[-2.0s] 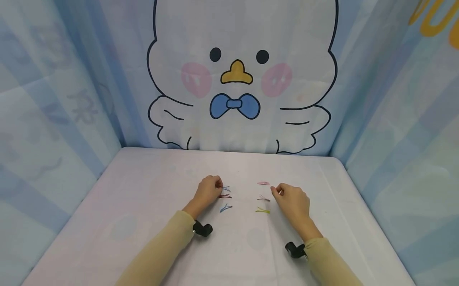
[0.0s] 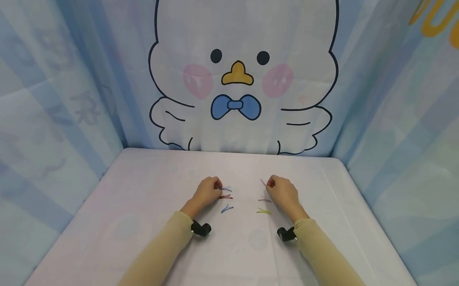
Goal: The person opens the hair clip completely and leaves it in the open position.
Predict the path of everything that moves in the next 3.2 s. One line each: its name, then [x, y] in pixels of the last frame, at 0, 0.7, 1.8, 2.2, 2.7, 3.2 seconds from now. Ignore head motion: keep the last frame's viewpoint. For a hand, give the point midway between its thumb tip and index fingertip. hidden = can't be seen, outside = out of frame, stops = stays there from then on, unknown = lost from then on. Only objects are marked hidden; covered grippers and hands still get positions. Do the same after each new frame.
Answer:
pink hair clip: [264, 184] [258, 190] [249, 208] [252, 207] [250, 204] [255, 190]
left hand: [223, 189] [229, 190] [248, 209] [248, 208] [247, 206] [241, 201]
right hand: [269, 186] [264, 193] [257, 210] [258, 210] [258, 206] [264, 194]

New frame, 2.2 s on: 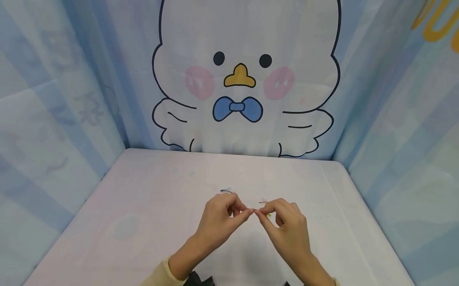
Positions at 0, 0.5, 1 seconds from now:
pink hair clip: [253, 209] [252, 206] [256, 192]
left hand: [249, 210] [248, 208] [242, 203]
right hand: [259, 212] [259, 208] [265, 196]

